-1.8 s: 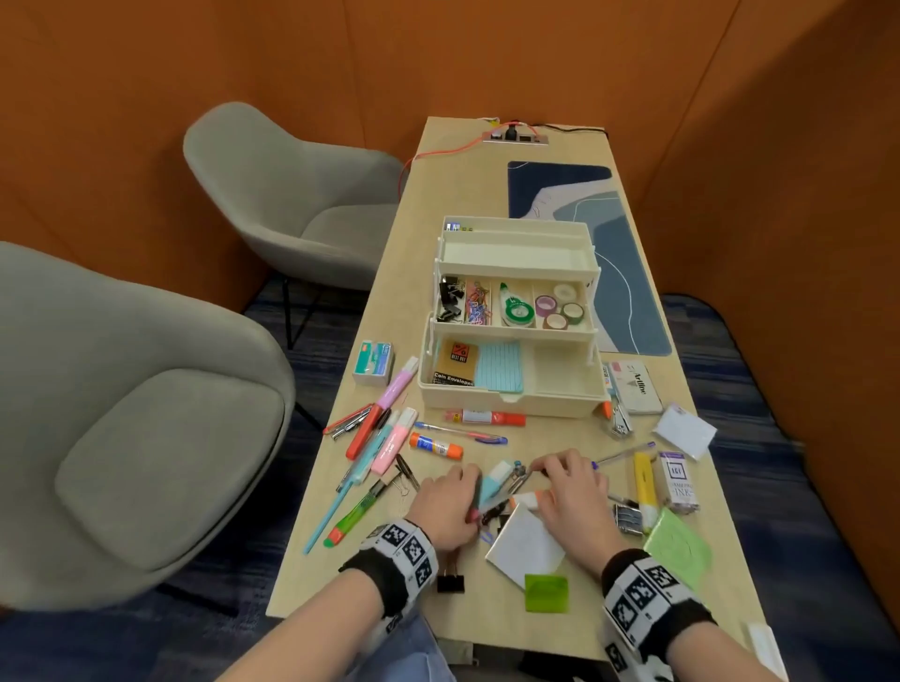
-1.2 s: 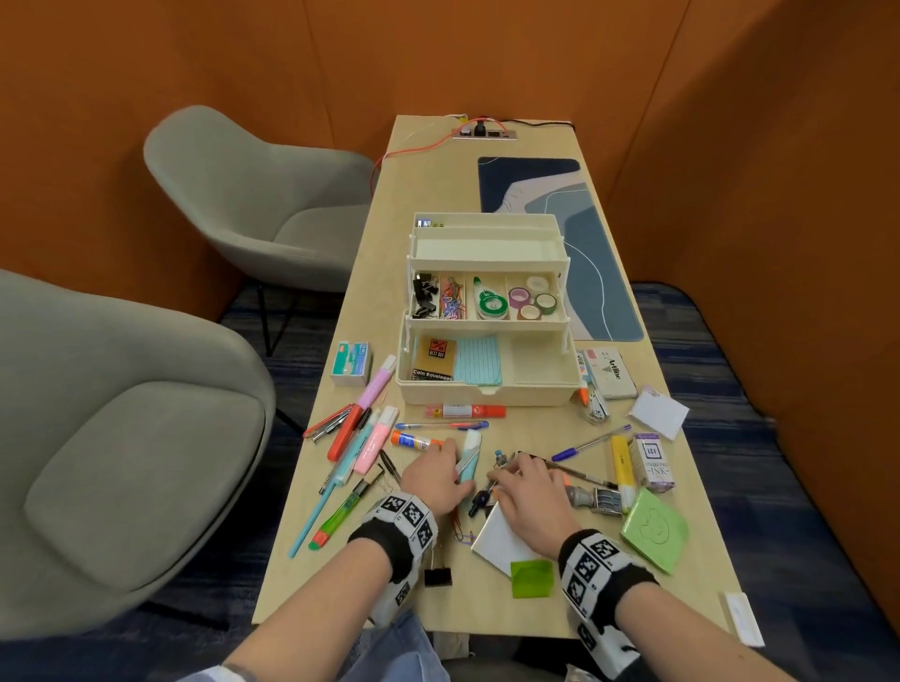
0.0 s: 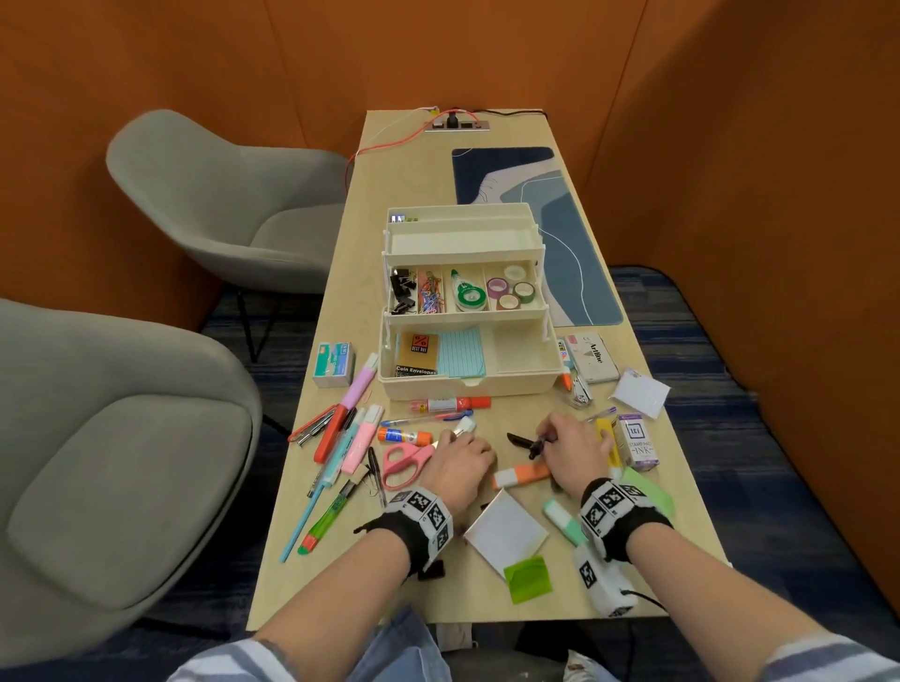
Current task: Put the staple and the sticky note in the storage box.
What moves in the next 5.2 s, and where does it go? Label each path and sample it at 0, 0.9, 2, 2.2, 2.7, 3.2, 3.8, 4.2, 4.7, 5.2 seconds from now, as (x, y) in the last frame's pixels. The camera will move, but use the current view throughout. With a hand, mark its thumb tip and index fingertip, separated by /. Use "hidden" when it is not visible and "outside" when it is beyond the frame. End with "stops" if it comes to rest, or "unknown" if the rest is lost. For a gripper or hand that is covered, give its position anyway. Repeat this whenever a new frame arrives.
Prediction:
white sticky note pack with yellow backing: (505, 532) (505, 532) (532, 466) (562, 444) (562, 436) stops
bunch of colored paper clips: (449, 515) (449, 515) (449, 515) (449, 515) (449, 515) (460, 495) (473, 472) (481, 457) (529, 471) (538, 472)
small black binder clip: hidden hidden (498, 496) (498, 496) (498, 496) (498, 496) (498, 496) (498, 496) (495, 502) (420, 375)
left hand: (469, 466)/(490, 451) (469, 496)/(486, 483) (464, 488)/(469, 474) (477, 505)/(476, 481) (403, 485)/(412, 473) (359, 508)/(364, 507) (380, 505)/(389, 485) (434, 503)/(441, 490) (494, 510)/(497, 487) (434, 379)/(429, 369)
right hand: (552, 441)/(539, 433) (527, 473)/(520, 456) (551, 449)/(542, 430) (584, 435)/(585, 404) (477, 511)/(462, 477) (474, 563)/(452, 541) (464, 517)/(452, 511) (491, 459)/(482, 454) (535, 458)/(531, 449) (546, 464)/(541, 457)

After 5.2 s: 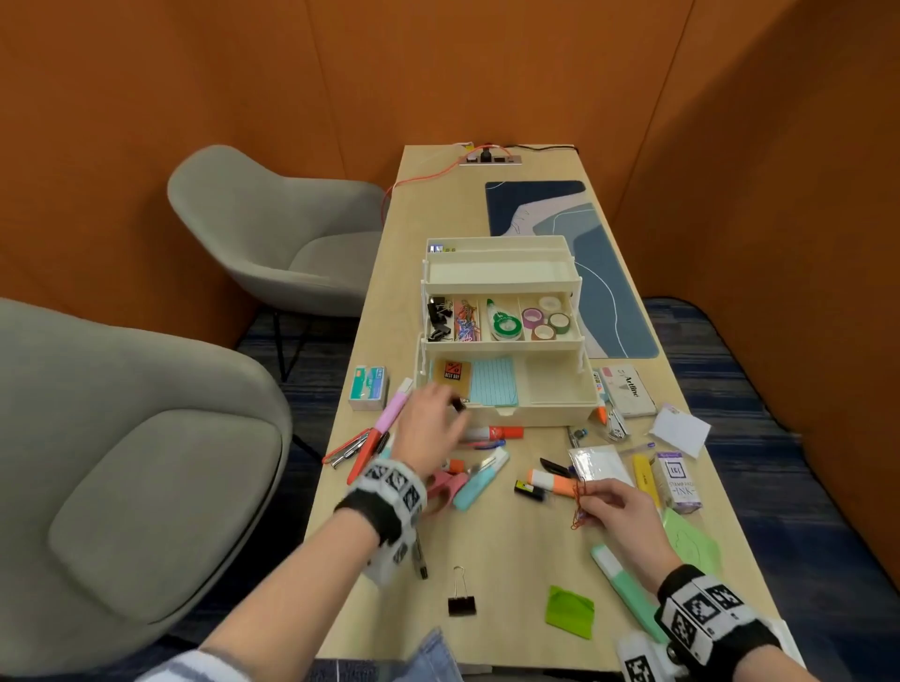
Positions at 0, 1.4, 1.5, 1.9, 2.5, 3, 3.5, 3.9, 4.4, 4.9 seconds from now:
bunch of colored paper clips: (579, 510) (464, 307) (465, 308) hidden hidden hidden hidden hidden hidden hidden
large black binder clip: (461, 603) (461, 603) (461, 603) (461, 603) (461, 603) (461, 603) (475, 582) (487, 566) (500, 546) (500, 534)
left hand: (471, 409)/(466, 398) (423, 379)/(426, 379) (433, 365)/(436, 363) (463, 323)/(457, 304) (462, 320)/(463, 310) (443, 371)/(449, 354) (376, 497)/(380, 490) (409, 552)/(414, 529) (409, 562)/(410, 533) (421, 536)/(423, 523)
right hand: (583, 502)/(578, 494) (479, 317)/(464, 301) (481, 315)/(463, 299) (515, 315)/(493, 305) (480, 321)/(481, 311) (468, 346)/(462, 340) (477, 614)/(456, 600) (513, 580)/(495, 572) (501, 554)/(488, 547) (504, 541)/(491, 533)

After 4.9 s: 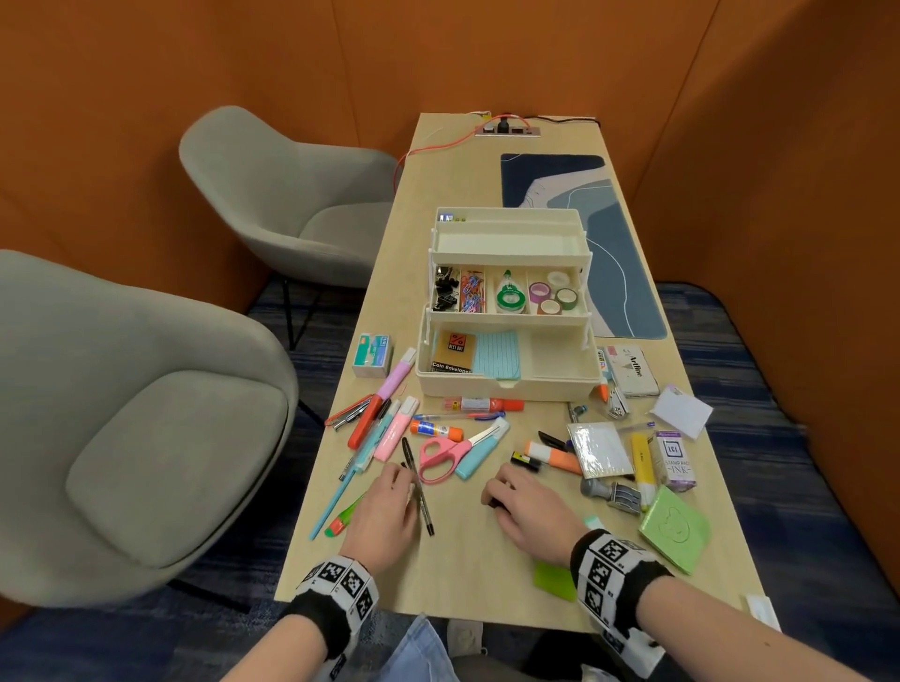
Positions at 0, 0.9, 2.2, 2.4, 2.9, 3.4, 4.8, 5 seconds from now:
large black binder clip: (495, 502) (489, 479) hidden hidden hidden hidden hidden hidden
left hand: (417, 498)/(419, 486) (413, 481)/(421, 450) (415, 480)/(424, 452) (406, 482)/(419, 456) (422, 435)/(424, 431) (437, 292)/(446, 282) (434, 422)/(437, 413) (431, 423)/(439, 422)
right hand: (497, 506)/(484, 498) (489, 485)/(478, 478) (471, 350)/(453, 341) (489, 426)/(470, 419) (531, 471)/(512, 468) (545, 468)/(526, 468) (494, 470)/(481, 455) (501, 472)/(487, 457)

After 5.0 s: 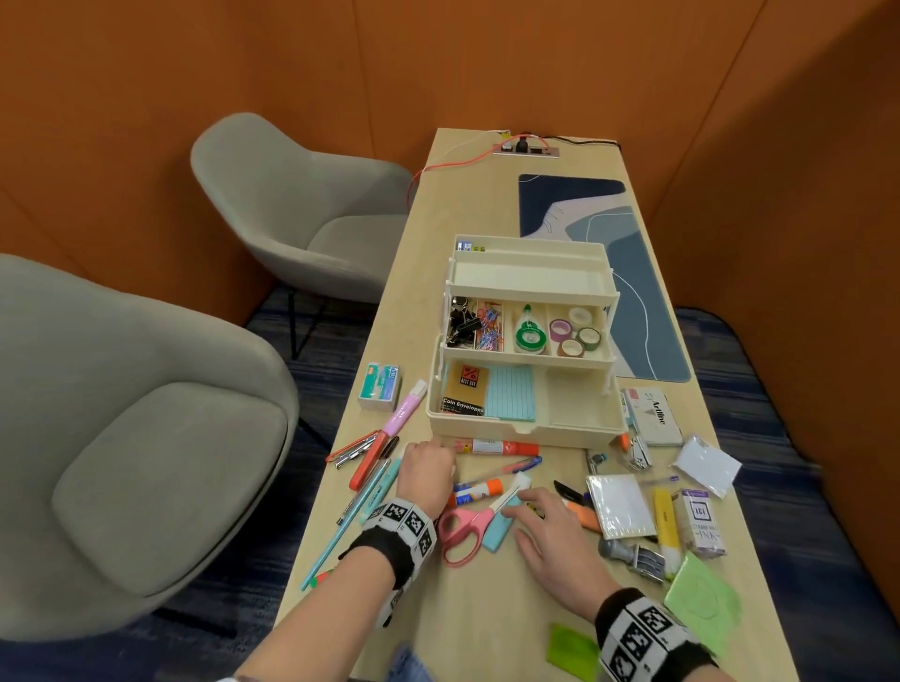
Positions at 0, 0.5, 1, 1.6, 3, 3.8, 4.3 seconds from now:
white sticky note pack with yellow backing: (620, 505) (620, 505) (614, 488) (559, 555) (547, 575) stops
purple and white ink box: (697, 523) (697, 523) (697, 523) (697, 523) (695, 512) (556, 397) (461, 390)
left hand: (439, 466)/(448, 464) (453, 468)/(457, 466) (448, 471)/(462, 451) (462, 471)/(479, 448) (503, 502)/(509, 500) (481, 397)/(470, 408) (414, 382)/(433, 369)
right hand: (515, 530)/(500, 511) (541, 551)/(524, 535) (606, 518)/(596, 476) (585, 535)/(568, 506) (695, 538)/(704, 498) (567, 417)/(555, 383) (484, 403)/(456, 384)

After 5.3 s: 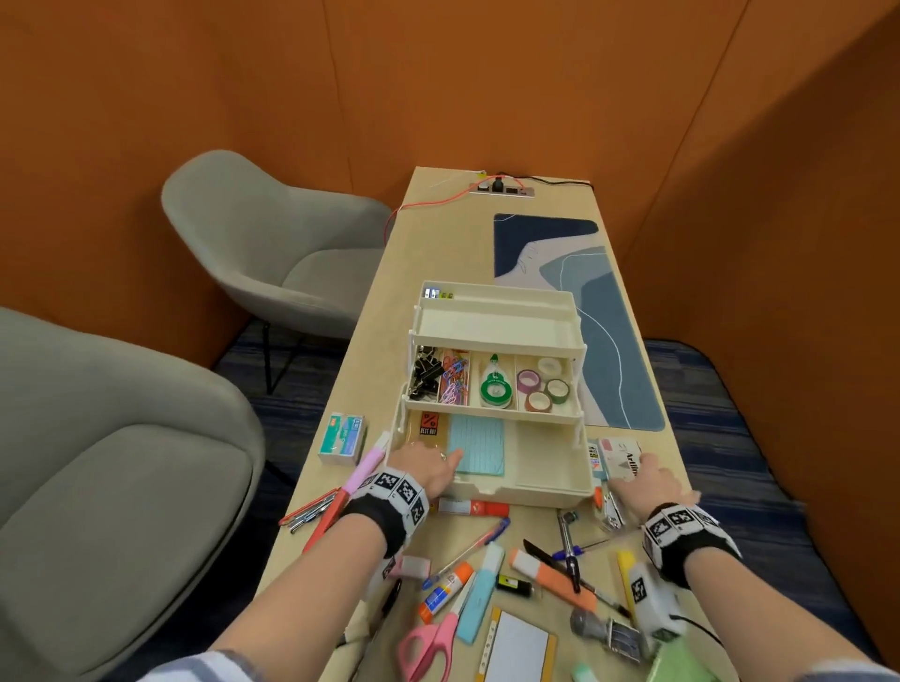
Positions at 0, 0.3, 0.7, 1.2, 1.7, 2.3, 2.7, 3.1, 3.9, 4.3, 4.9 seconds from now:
blue-green staple box: (342, 437) (342, 437) (342, 437) (342, 437) (342, 437) (342, 437) (342, 437) (348, 430) (509, 444) (526, 436) (526, 435)
Artline stamp pad: (622, 457) (617, 452) (628, 433) (475, 453) (427, 431) (422, 424) (427, 431) stops
left hand: (460, 447)/(431, 465) (447, 446)/(437, 456) (423, 455)/(431, 446) (359, 494)/(371, 486) (339, 535)/(352, 530) (352, 533)/(363, 533) (348, 493)/(356, 491) (362, 453)/(345, 411) (528, 458)/(500, 433) (548, 445)/(512, 426) (556, 467)/(539, 459)
right hand: (612, 478)/(638, 465) (598, 480)/(637, 448) (641, 447)/(656, 423) (487, 456)/(485, 455) (431, 441)/(441, 433) (414, 438)/(418, 459) (413, 452)/(413, 467) (479, 552)/(462, 558) (554, 591)/(536, 592) (576, 640)/(557, 643) (596, 600)/(576, 598)

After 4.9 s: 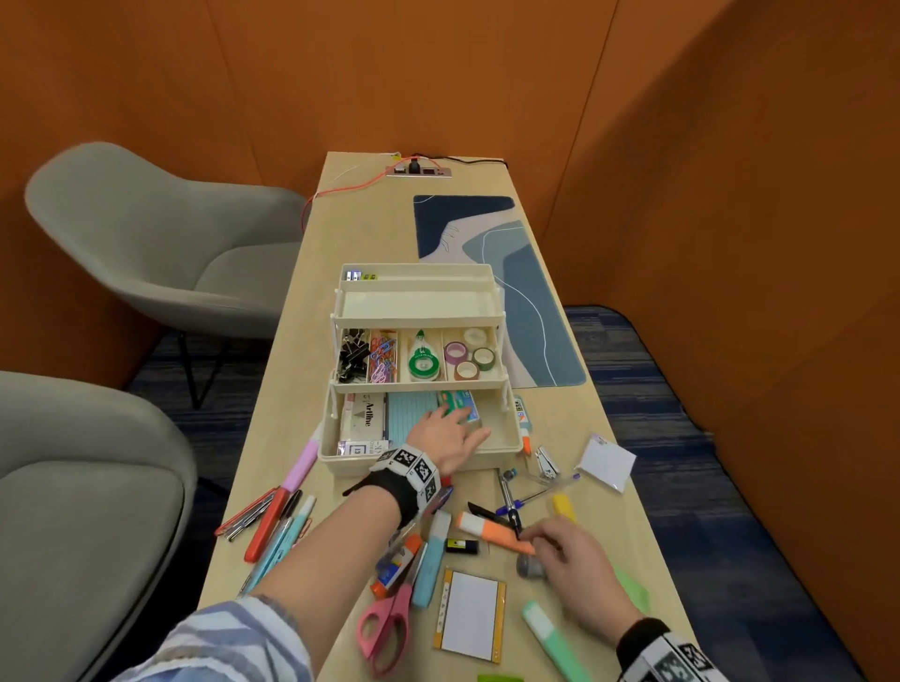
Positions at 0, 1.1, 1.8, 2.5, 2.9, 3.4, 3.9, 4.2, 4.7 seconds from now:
white sticky note pack with yellow backing: (470, 614) (484, 620) (480, 536) (484, 591) (489, 601) (477, 614) hidden hidden hidden
white wrapped sticky note pad: (606, 463) (582, 511) (488, 574) (481, 546) (485, 551) (470, 562) (503, 575) (591, 574) (560, 558)
large light green sticky note pad: (633, 591) (633, 591) (633, 591) (610, 610) (566, 565) (527, 560) (509, 630) (575, 613) (529, 578)
small lime green sticky notes: (498, 678) (498, 678) (498, 678) (498, 678) (498, 678) (498, 678) (498, 678) (498, 678) (487, 641)
left hand: (488, 429)/(474, 426) (476, 651)/(492, 570) (478, 530)/(488, 516) (468, 520)/(467, 524) (469, 520)/(469, 530) (463, 528)/(458, 536) (484, 522)/(486, 521) (511, 674)/(506, 633) (485, 665)/(488, 622)
right hand: (534, 542)/(516, 544) (607, 521)/(603, 495) (513, 559)/(507, 541) (602, 613)/(616, 570) (576, 542)/(570, 533) (539, 532)/(531, 530) (509, 563)/(502, 547) (602, 571)/(588, 554) (570, 553)/(564, 529)

